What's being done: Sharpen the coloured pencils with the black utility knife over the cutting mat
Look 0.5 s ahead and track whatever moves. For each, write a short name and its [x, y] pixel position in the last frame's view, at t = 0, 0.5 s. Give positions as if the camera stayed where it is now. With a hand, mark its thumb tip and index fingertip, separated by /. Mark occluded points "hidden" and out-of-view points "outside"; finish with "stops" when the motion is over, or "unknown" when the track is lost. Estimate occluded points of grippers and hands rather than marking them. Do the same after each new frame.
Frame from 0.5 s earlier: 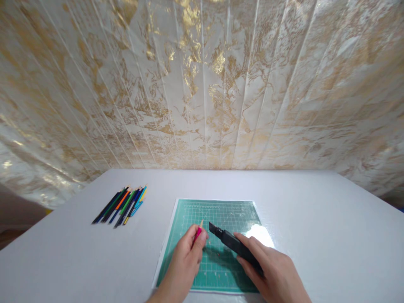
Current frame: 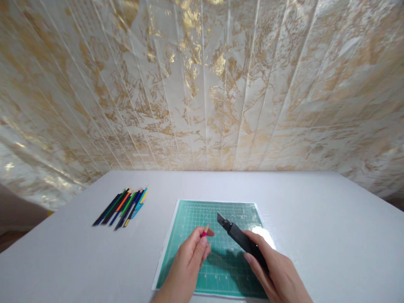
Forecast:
black utility knife: [242, 241] [234, 255]
pink coloured pencil: [203, 236] [202, 247]
left hand: [209, 232]/[214, 234] [214, 240]/[216, 230]
right hand: [249, 254]/[241, 236] [243, 267]/[232, 251]

